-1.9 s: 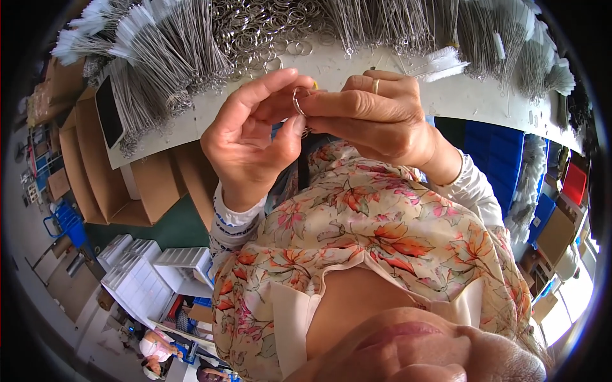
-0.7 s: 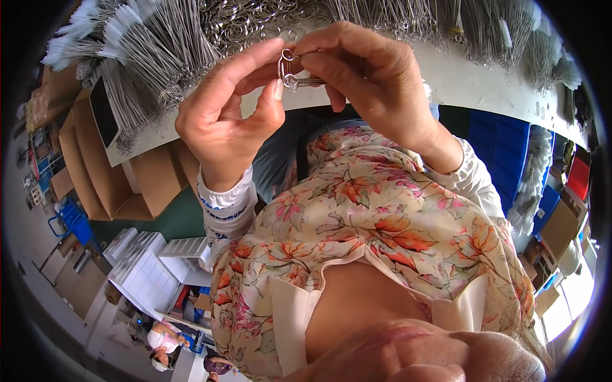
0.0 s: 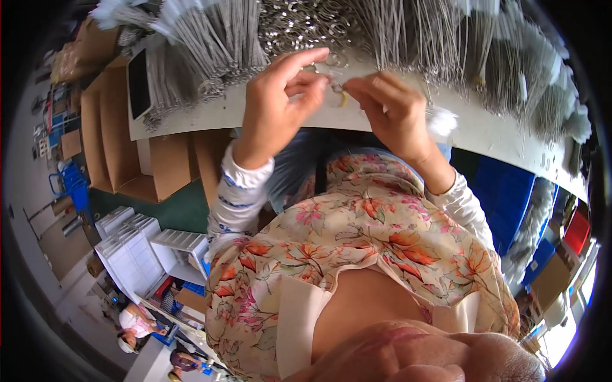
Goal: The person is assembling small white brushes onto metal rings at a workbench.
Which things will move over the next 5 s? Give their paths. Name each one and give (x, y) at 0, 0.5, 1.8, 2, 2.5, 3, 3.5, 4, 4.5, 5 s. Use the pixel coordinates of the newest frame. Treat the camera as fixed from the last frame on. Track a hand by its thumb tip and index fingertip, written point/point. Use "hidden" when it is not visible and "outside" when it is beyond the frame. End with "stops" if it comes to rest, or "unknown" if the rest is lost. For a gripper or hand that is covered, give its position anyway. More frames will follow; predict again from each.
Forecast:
set of white brushes on a metal ring: (392, 105) (375, 103) (375, 103) (375, 103) (375, 103) (375, 103) (375, 103) (375, 103) (375, 103) (394, 99)
few thin white wire brushes: hidden hidden (140, 58) (130, 56) (130, 54) (254, 73) (326, 114) hidden hidden hidden
small bunch of white wire brushes: hidden hidden (523, 97) (522, 96) (568, 109) (553, 56) (406, 35) (396, 119) (403, 159) (416, 121)
left hand: (316, 77)/(315, 51) (204, 18)/(200, 23) (150, 65)/(149, 68) (137, 58)/(137, 59) (133, 61)/(135, 50) (263, 49)/(284, 38) (373, 76)/(369, 54) (426, 182)/(411, 18) (391, 162)/(390, 144) (329, 97)/(325, 97)
right hand: (359, 98)/(349, 89) (401, 54)/(400, 44) (522, 105)/(523, 102) (525, 103)/(525, 101) unknown

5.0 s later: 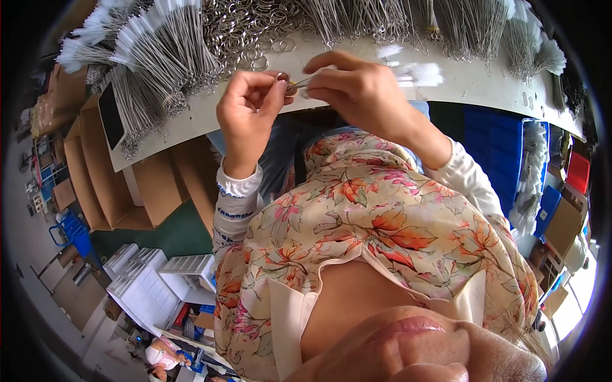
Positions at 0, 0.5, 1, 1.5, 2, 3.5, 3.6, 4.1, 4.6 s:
set of white brushes on a metal ring: (349, 69) (314, 100) (324, 97) (313, 99) (298, 106) hidden hidden hidden hidden
small bunch of white wire brushes: (373, 80) (322, 103) (326, 99) (319, 96) (294, 110) hidden hidden hidden hidden
left hand: (280, 81)/(277, 82) (293, 95)/(297, 72) (296, 79)/(299, 50) (291, 76)/(295, 64) (254, 88)/(266, 82) (206, 163)/(207, 155) (165, 150)/(172, 142) (121, 15)/(115, 28) (113, 5)/(110, 9)
right hand: (330, 90)/(327, 84) (326, 97)/(322, 99) (325, 71)/(321, 67) (320, 80)/(315, 82) (294, 98)/(288, 95) (274, 130)/(272, 130) (271, 120)/(268, 119) outside outside

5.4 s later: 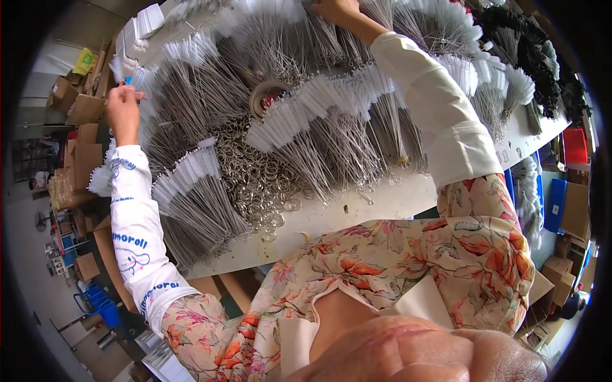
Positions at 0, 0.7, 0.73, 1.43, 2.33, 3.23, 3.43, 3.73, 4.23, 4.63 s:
few long white wire brushes: (121, 84) (137, 202) (138, 213) (182, 236) (261, 151) hidden hidden hidden hidden hidden
bunch of long white wire brushes: (314, 8) (375, 2) (377, 2) (428, 6) (301, 162) (383, 170) (393, 174) (344, 189) (440, 173) (356, 250)
single white wire brush: hidden hidden hidden hidden hidden (407, 255) (407, 255) (410, 230) (393, 144) (402, 152)
left hand: (137, 88)/(138, 89) (139, 199)/(149, 184) (143, 211)/(153, 196) (181, 237)/(198, 232) (302, 164)/(298, 147) (312, 220)/(312, 210) (327, 224)/(327, 213) (410, 239)/(416, 219) (396, 165)/(393, 148) (340, 251)/(337, 241)
right hand: (314, 3)/outside outside outside (428, 8)/(439, 11) (294, 161)/(270, 152) (364, 197)/(366, 197) (351, 199)/(353, 199) (305, 205)/(315, 197) (405, 187)/(406, 186) (342, 247)/(344, 248)

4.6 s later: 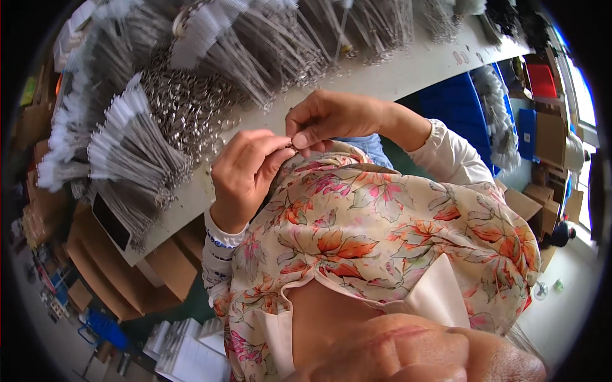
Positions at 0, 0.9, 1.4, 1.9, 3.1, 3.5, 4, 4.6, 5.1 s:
bunch of long white wire brushes: (311, 143) (287, 119) (270, 143) (292, 110) (229, 168) (249, 142) stops
metal ring: hidden (227, 124) (223, 135) (225, 160) (202, 173) (213, 182) stops
single white wire brush: (341, 29) (341, 29) (341, 29) (341, 29) (341, 29) (341, 29) (357, 13) (302, 5) hidden
few thin white wire brushes: hidden hidden hidden hidden hidden hidden (108, 196) (82, 196) (118, 150)
left hand: (291, 151)/(283, 136) (231, 127)/(226, 127) (210, 138)/(209, 125) (220, 162)/(219, 144) (157, 168)/(151, 154) (126, 194)/(123, 197) (118, 199)/(116, 202) (80, 189)/(83, 186) (124, 148)/(125, 151)
right hand: (293, 145)/(298, 152) (275, 117)/(274, 118) (235, 157)/(233, 151) (257, 164)/(241, 163) (211, 168)/(208, 167) (238, 139)/(234, 134) (351, 24)/(359, 26) (306, 21)/(311, 14) outside

